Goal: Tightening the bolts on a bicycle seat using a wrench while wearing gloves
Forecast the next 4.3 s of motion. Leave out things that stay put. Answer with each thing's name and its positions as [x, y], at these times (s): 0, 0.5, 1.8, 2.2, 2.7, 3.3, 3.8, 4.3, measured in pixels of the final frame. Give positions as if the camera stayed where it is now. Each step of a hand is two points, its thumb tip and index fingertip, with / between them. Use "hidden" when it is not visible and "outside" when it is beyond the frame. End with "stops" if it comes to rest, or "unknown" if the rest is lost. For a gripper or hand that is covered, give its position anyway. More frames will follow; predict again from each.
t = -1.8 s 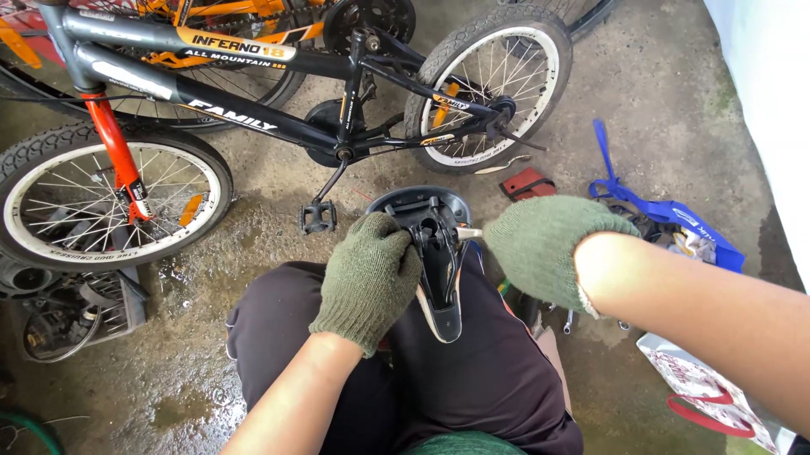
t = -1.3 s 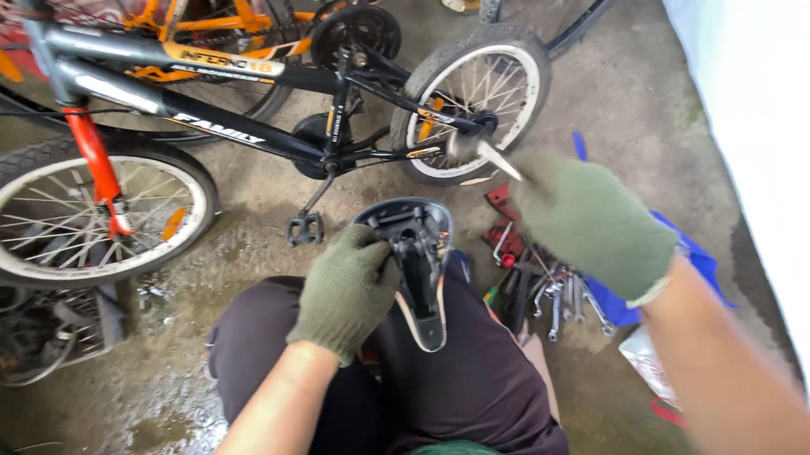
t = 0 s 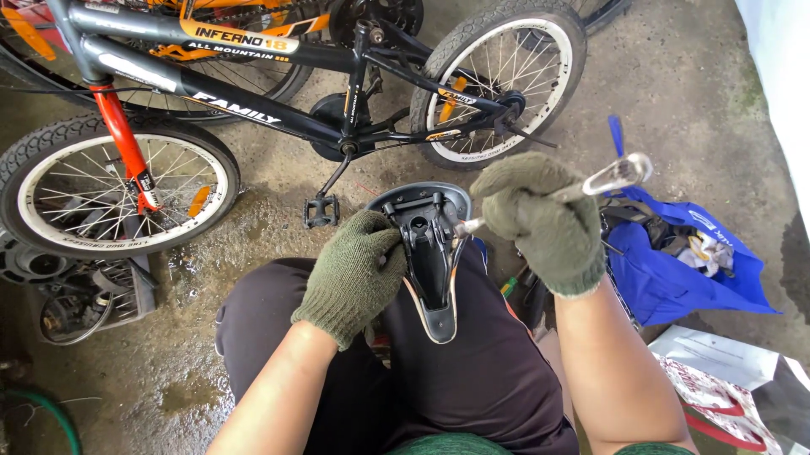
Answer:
dull silver offset ring wrench: [557, 197] [534, 226] [548, 241] [517, 244] [524, 243] [526, 244] [548, 254] [550, 238]
right hand: [496, 208]/[480, 187] [495, 235]/[480, 221] [511, 215]/[483, 217] [469, 223]/[451, 214] [480, 217]/[458, 219] [493, 217]/[471, 226] [497, 217]/[473, 215] [510, 210]/[477, 222]

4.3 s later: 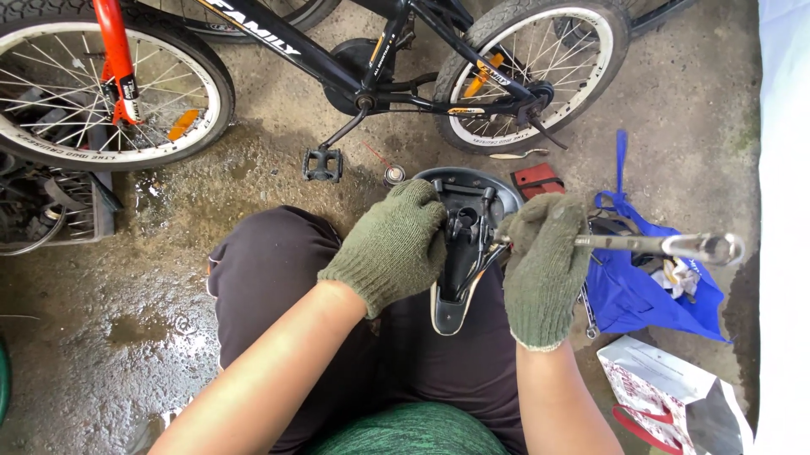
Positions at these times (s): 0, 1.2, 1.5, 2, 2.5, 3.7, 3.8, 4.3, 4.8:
dull silver offset ring wrench: [607, 241] [602, 234] [609, 238] [663, 228] [682, 211] [640, 212] [635, 211] [680, 181] [668, 182]
right hand: [572, 204]/[527, 210] [569, 198]/[533, 212] [580, 200]/[543, 214] [660, 190]/[593, 219] [720, 210]/[638, 200] [646, 189]/[624, 169] [636, 182]/[617, 163] [687, 163]/[665, 146] [641, 176]/[609, 149]

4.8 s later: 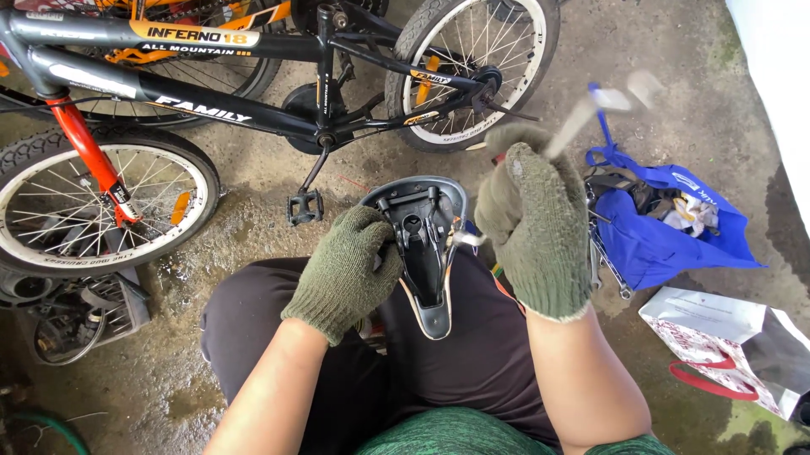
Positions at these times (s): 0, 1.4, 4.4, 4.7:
black bicycle saddle: [420, 249] [416, 250] hidden [444, 237]
dull silver offset ring wrench: [551, 154] [493, 240] [517, 193] [517, 193]
right hand: [521, 157]/[494, 139] [469, 220]/[458, 214] [573, 252]/[572, 257] [582, 258]/[580, 242]

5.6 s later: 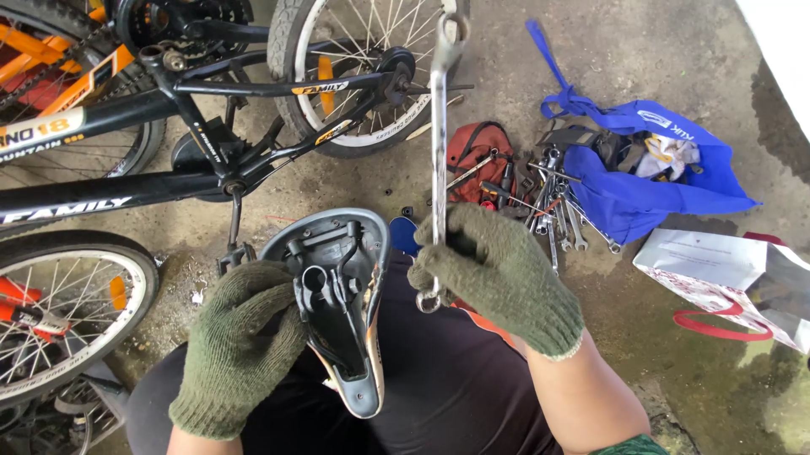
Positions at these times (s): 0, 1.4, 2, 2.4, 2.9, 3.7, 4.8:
black bicycle saddle: [337, 301] [316, 303] [309, 308] [298, 329] [293, 327] [294, 324] [290, 329]
shiny chrome offset ring wrench: [438, 171] [417, 196] [389, 330] [406, 311] [408, 221] [284, 193] [368, 266]
left hand: [305, 318]/[303, 292] [282, 318]/[277, 298] [276, 315]/[273, 311] [264, 333]/[262, 328] [262, 327]/[260, 322] [268, 322]/[263, 326] [268, 326]/[262, 331]
right hand: [432, 262]/[423, 243] [447, 252]/[421, 224] [434, 356]/[377, 305] [387, 293]/[371, 285] [362, 245]/[345, 248] [262, 204]/[242, 185] [318, 267]/[324, 291]

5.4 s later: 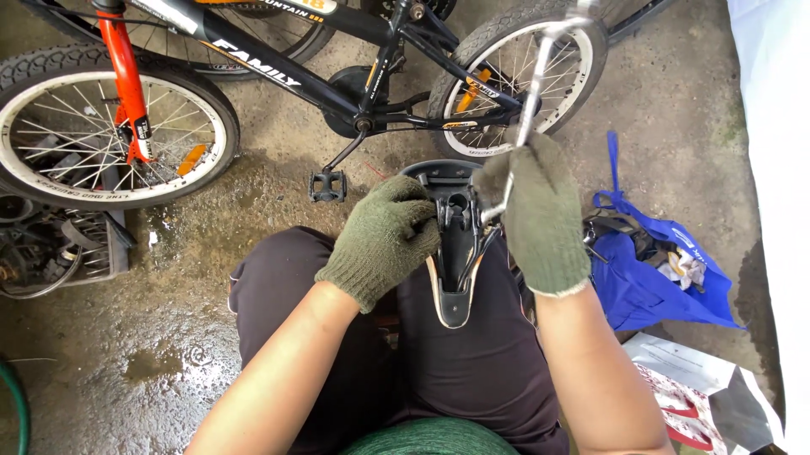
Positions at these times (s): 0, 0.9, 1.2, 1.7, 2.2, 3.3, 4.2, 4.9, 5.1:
shiny chrome offset ring wrench: [526, 124] [512, 142] [520, 134] [558, 120] [512, 140] [634, 136] [596, 170] [560, 313] [559, 291]
right hand: [519, 149]/[509, 134] [497, 144]/[513, 122] [512, 138]/[534, 103] [533, 134]/[570, 85] [501, 149]/[495, 115] [591, 144]/[686, 97] [565, 181]/[558, 173] [551, 211]/[526, 215] [532, 188]/[509, 194]

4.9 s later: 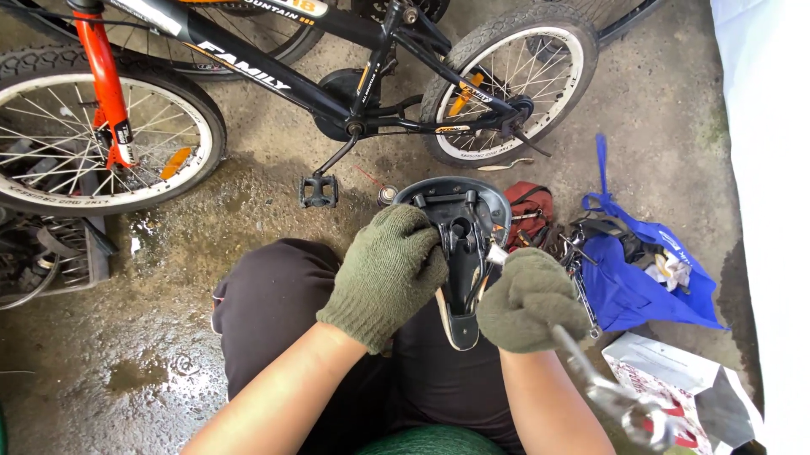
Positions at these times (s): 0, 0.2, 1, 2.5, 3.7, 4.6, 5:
shiny chrome offset ring wrench: [566, 339] [565, 317] [500, 143] [607, 340] [508, 144] [590, 150] [627, 348]
right hand: [557, 235]/[530, 237] [538, 212]/[513, 216] [495, 126]/[485, 113] [627, 223]/[568, 257] [496, 118]/[487, 132] [581, 140]/[600, 109] [608, 281]/[585, 297]

